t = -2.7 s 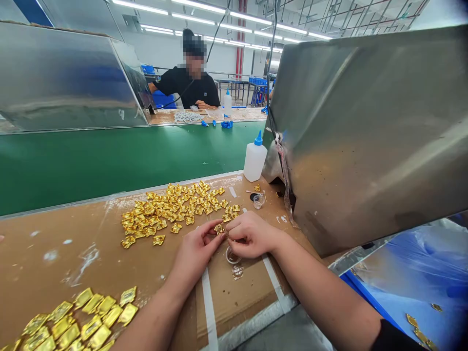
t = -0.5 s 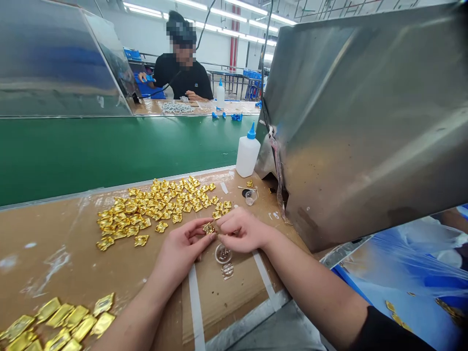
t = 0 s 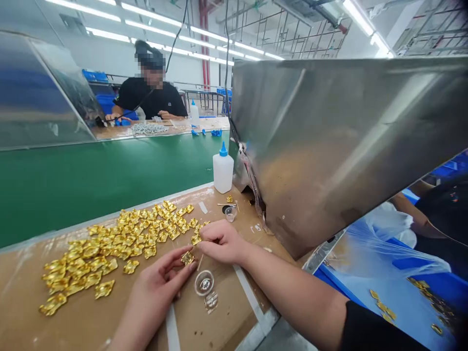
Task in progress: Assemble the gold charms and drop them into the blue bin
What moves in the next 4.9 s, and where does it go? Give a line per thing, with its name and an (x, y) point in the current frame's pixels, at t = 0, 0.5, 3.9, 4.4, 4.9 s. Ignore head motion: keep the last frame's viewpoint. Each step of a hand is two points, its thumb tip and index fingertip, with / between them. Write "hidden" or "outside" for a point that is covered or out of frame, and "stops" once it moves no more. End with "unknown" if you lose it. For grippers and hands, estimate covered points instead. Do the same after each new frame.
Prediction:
square gold charm plate: (188, 258) (189, 258) hidden hidden (179, 253)
thin glue applicator stick: (200, 260) (192, 250) hidden hidden (202, 273)
right hand: (195, 249)/(218, 249) (191, 240)/(213, 245) unknown

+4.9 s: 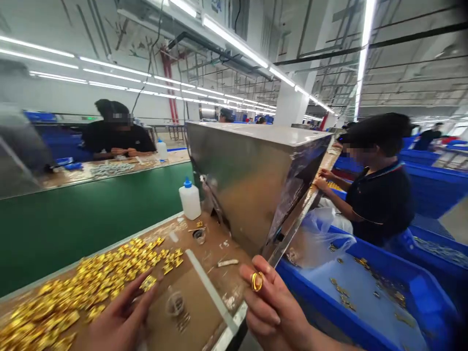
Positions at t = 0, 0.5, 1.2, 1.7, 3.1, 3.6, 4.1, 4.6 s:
square gold charm plate: (148, 284) (148, 288) (150, 288) (147, 283) (120, 286) (140, 278) (144, 280) (148, 274)
gold ring band: (257, 282) (186, 281) (189, 277) (154, 254) (165, 255) (158, 260) (156, 265) (152, 270)
left hand: (155, 281)/(150, 274) (159, 288)/(157, 272) (160, 288)/(158, 271) (158, 282)/(156, 269) (130, 282)/(118, 281) (143, 281)/(142, 268) (147, 278)/(147, 272) (147, 274)/(152, 267)
right hand: (260, 281)/(261, 275) (190, 281)/(198, 277) (192, 277)/(197, 277) (157, 254)/(154, 250) (164, 256)/(162, 249) (161, 260)/(159, 257) (157, 269)/(162, 260) (154, 270)/(159, 264)

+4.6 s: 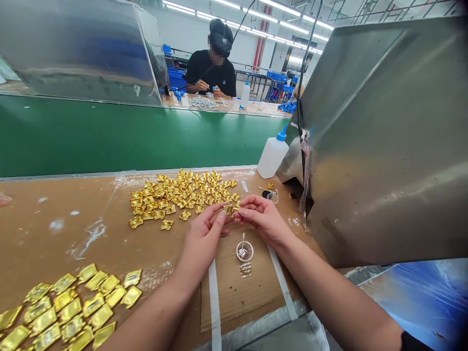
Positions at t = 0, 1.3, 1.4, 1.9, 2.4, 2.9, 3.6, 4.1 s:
square gold charm plate: (228, 210) (233, 209) (233, 209) (232, 212) (231, 214) (224, 218) (226, 236) (227, 231)
gold ring band: (235, 209) (236, 211) (235, 211) (235, 212) (234, 216) (227, 220) (223, 239) (224, 233)
left hand: (230, 210)/(229, 204) (229, 220)/(233, 201) (228, 221)/(233, 201) (232, 221)/(234, 207) (231, 220)/(232, 213) (233, 219)/(221, 202) (233, 237)/(226, 215) (237, 232)/(222, 214)
right hand: (238, 211)/(240, 206) (240, 208)/(241, 201) (239, 209)/(240, 202) (236, 213)/(240, 206) (233, 217)/(238, 208) (230, 232)/(229, 214) (231, 244)/(226, 231) (233, 242)/(228, 225)

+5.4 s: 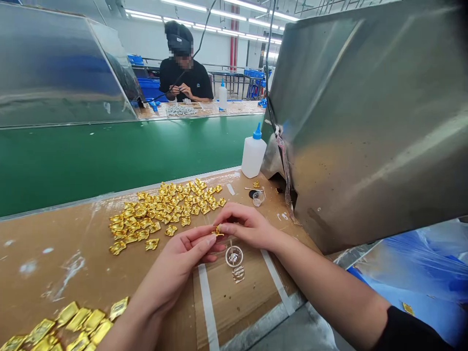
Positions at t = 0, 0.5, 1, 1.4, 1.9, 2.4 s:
square gold charm plate: (218, 233) (214, 230) (215, 220) (216, 218) (212, 214) (213, 215)
gold ring band: (218, 229) (216, 230) (217, 224) (218, 221) stops
left hand: (220, 234)/(222, 226) (218, 226)/(218, 224) (214, 232)/(213, 216) (217, 227)/(219, 214) (212, 221)/(215, 214) (214, 223)/(216, 211)

